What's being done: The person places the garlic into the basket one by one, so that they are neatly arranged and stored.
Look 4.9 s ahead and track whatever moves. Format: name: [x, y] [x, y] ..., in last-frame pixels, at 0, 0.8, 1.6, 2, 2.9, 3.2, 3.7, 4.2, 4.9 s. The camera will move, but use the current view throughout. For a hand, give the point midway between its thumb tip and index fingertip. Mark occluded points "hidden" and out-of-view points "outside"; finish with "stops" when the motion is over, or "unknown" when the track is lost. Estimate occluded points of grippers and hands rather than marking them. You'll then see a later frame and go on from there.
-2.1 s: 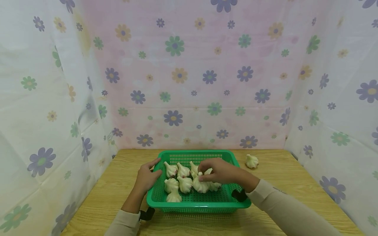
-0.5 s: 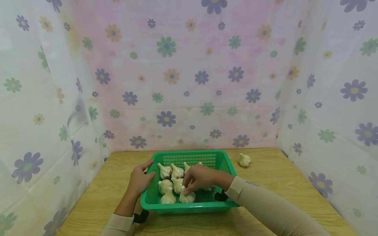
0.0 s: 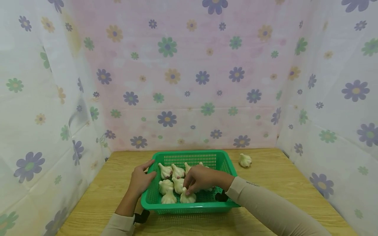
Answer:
right hand: [188, 194] [189, 190] [198, 174] [209, 163] [239, 147] [247, 149] [254, 156] [253, 159] [249, 161]

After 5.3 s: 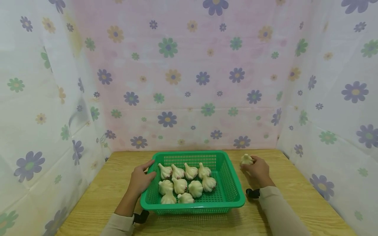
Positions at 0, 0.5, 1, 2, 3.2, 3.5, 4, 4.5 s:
white garlic bulb: [246, 161] [247, 159] [243, 156] [225, 156] [205, 183] [204, 191] [203, 196] [202, 199]
right hand: [250, 161] [249, 161] [247, 157] [229, 158] [210, 182] [208, 189] [207, 196] [206, 198]

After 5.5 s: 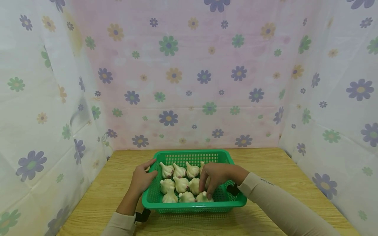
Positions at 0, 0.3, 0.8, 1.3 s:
right hand: [207, 196] [208, 194] [211, 189] [213, 184]

